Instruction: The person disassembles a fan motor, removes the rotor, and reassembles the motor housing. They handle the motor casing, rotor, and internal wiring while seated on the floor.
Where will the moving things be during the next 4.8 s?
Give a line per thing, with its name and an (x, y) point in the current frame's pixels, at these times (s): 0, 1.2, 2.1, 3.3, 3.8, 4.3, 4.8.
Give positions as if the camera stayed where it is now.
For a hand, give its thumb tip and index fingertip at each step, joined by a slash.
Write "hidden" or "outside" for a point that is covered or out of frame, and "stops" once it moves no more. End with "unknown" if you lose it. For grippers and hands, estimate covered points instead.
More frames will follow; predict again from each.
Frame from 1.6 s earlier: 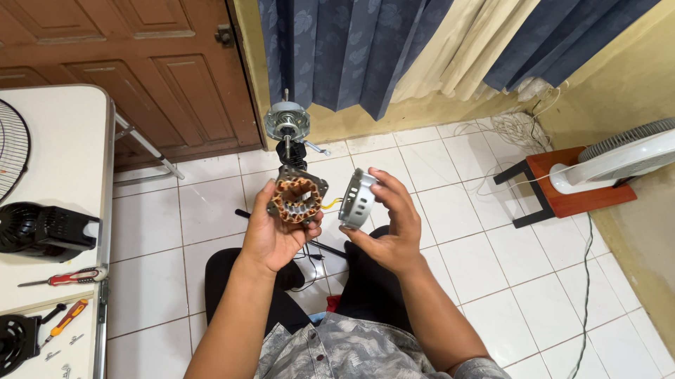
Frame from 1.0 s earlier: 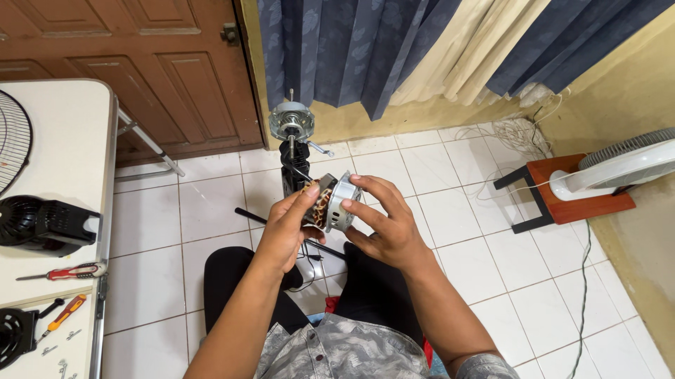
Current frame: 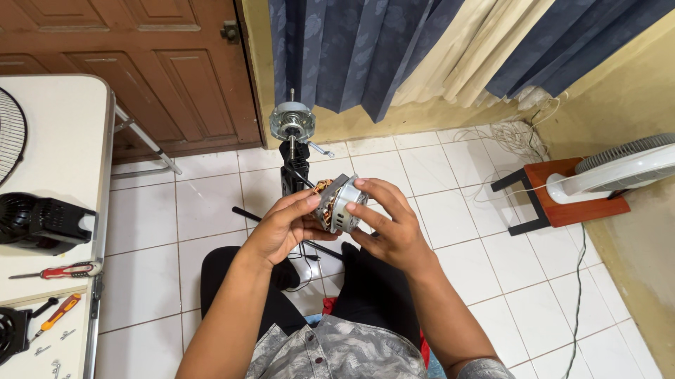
motor stator with copper windings and wires: (329, 202) (329, 198) (323, 198) (326, 188) (326, 192) stops
silver vented motor end cover: (348, 206) (344, 206) (336, 207) (345, 187) (345, 187) (345, 192) (349, 192)
left hand: (312, 197)/(335, 196) (315, 200)/(332, 210) (307, 186)/(327, 213) (337, 199)/(324, 169) (333, 207)/(323, 171) (335, 209)/(326, 174) (335, 204)/(326, 174)
right hand: (351, 228)/(347, 205) (350, 223)/(333, 215) (342, 233)/(336, 198) (342, 213)/(349, 163) (346, 215)/(349, 164) (343, 222)/(349, 169) (344, 216)/(352, 167)

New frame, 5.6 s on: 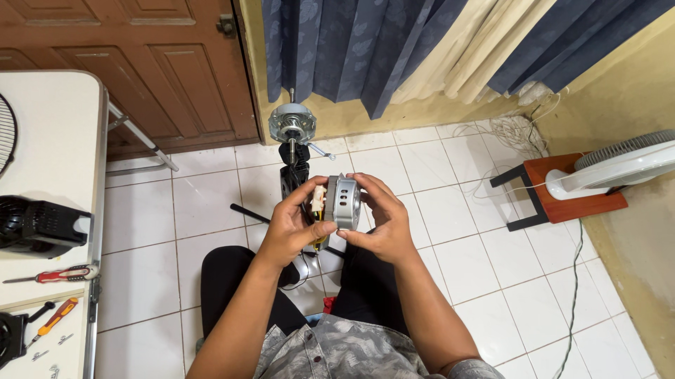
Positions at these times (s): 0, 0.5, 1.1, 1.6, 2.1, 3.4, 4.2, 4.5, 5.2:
left hand: (332, 226)/(328, 180) (333, 241)/(331, 187) (316, 209)/(296, 176) (319, 204)/(329, 183) (313, 204)/(321, 184) (312, 208)/(321, 189) (310, 208)/(321, 190) (309, 208)/(321, 188) (307, 201)/(316, 186)
right hand: (339, 233)/(354, 176) (337, 243)/(357, 185) (344, 225)/(363, 177) (342, 228)/(363, 178) (339, 230)/(354, 184) (340, 231)/(352, 195) (338, 231)/(349, 195) (336, 231)/(349, 194) (341, 220)/(348, 203)

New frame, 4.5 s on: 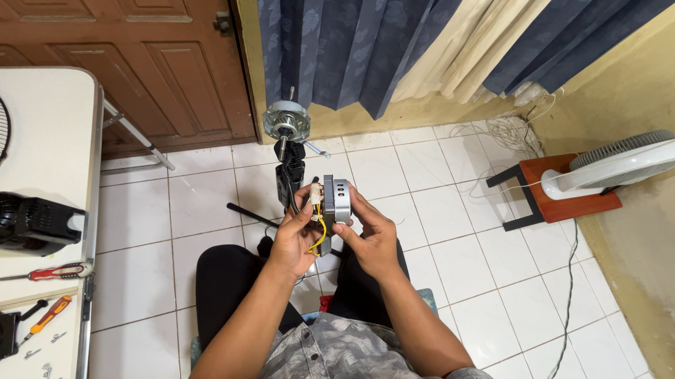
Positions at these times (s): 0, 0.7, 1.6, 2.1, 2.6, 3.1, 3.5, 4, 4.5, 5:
silver vented motor end cover: (342, 201) (340, 192) (346, 187) (347, 186) (346, 187) (344, 185) (344, 186) (343, 188) (345, 192) (346, 193)
right hand: (334, 227)/(347, 191) (338, 216)/(346, 200) (353, 209)/(356, 208) (346, 211)/(354, 208) (342, 209)/(352, 206) (344, 208)/(353, 203) (344, 209)/(354, 204) (342, 211)/(355, 203) (345, 214)/(357, 202) (346, 215)/(357, 204)

